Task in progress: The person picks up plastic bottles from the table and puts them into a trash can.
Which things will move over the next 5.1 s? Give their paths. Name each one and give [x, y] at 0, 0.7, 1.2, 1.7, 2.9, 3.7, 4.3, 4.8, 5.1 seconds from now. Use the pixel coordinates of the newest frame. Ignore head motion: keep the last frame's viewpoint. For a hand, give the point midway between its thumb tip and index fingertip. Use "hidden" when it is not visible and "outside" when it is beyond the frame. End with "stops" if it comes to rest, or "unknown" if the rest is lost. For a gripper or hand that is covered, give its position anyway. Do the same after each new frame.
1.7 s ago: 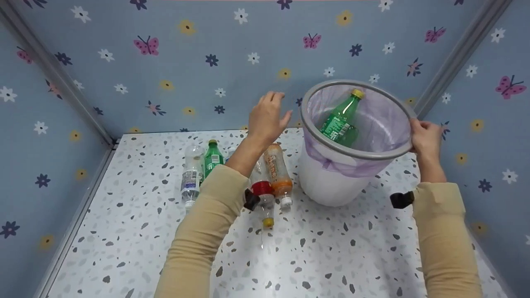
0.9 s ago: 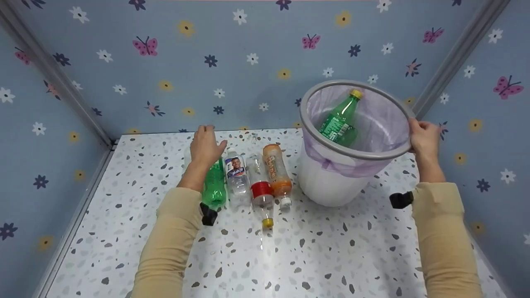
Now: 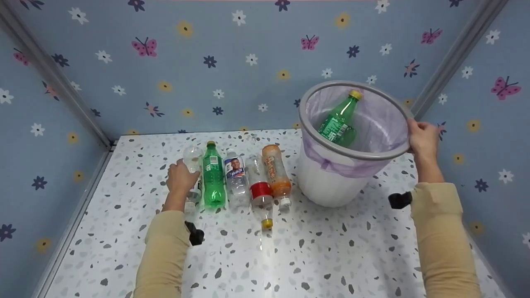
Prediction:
clear bottle with white and blue barcode label: [192, 172] [192, 172] [190, 175] [189, 174] [194, 153] [228, 129] [266, 106] [304, 96] [321, 95]
left hand: [185, 163] [180, 179] [182, 182] [179, 182] [181, 160] [210, 137] [242, 116] [275, 102] [292, 98]

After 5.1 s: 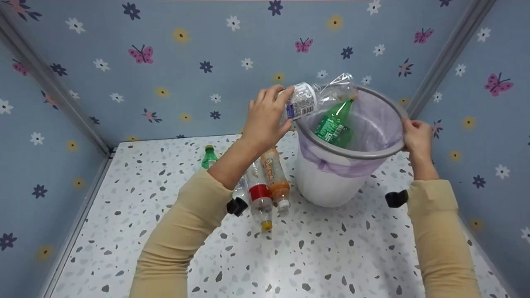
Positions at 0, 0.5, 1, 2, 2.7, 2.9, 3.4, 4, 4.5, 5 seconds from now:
clear bottle with white and blue barcode label: [314, 97] [342, 103] [356, 115] [348, 139] hidden hidden hidden hidden hidden hidden
left hand: [287, 101] [316, 100] [335, 107] [350, 105] [338, 104] [322, 105] [280, 112] [232, 133] [212, 148] [203, 161]

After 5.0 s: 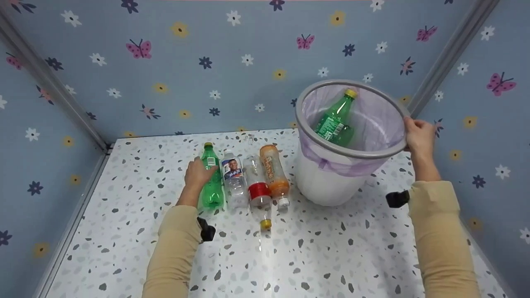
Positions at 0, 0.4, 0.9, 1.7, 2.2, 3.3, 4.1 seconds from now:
green plastic soda bottle: [211, 177] [211, 176] [212, 176] [210, 178] [211, 174] [231, 149] [265, 134]
left hand: [201, 159] [203, 170] [204, 175] [201, 175] [201, 172] [222, 148] [253, 132]

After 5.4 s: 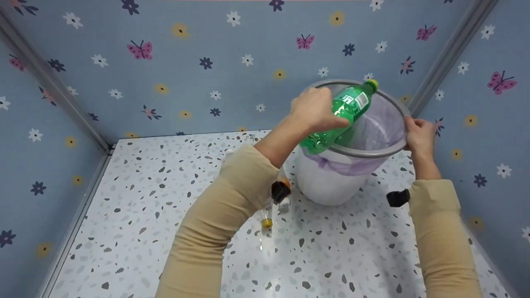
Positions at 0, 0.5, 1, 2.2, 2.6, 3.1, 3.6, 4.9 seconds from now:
green plastic soda bottle: [339, 116] [352, 123] [353, 141] [339, 136] stops
left hand: [331, 114] [351, 111] [359, 119] [321, 109] [288, 115] [253, 136] [234, 154] [229, 177]

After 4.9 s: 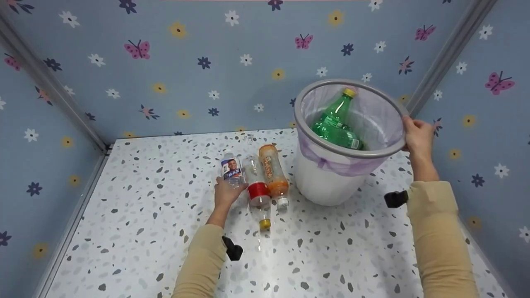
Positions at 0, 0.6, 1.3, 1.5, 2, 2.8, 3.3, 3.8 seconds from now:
clear water bottle with portrait label: [232, 175] [231, 176] [230, 176] [231, 173] [238, 155] [262, 124] [294, 104] [329, 99]
left hand: [227, 177] [226, 180] [225, 182] [225, 178] [228, 164] [245, 137] [272, 116] [309, 110]

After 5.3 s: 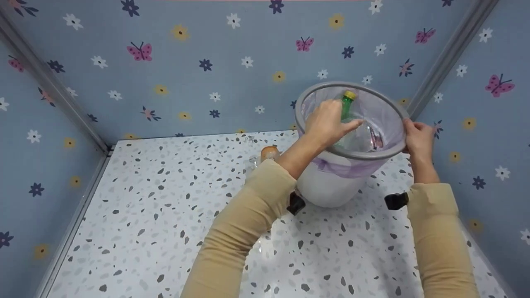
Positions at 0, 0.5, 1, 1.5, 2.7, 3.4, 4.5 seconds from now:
clear bottle with red label and yellow cap: [253, 165] [253, 165] [253, 165] [253, 165] [260, 191] [260, 192] [250, 189]
left hand: [346, 118] [326, 114] [296, 129] [270, 152] [246, 190] [250, 193] [243, 193]

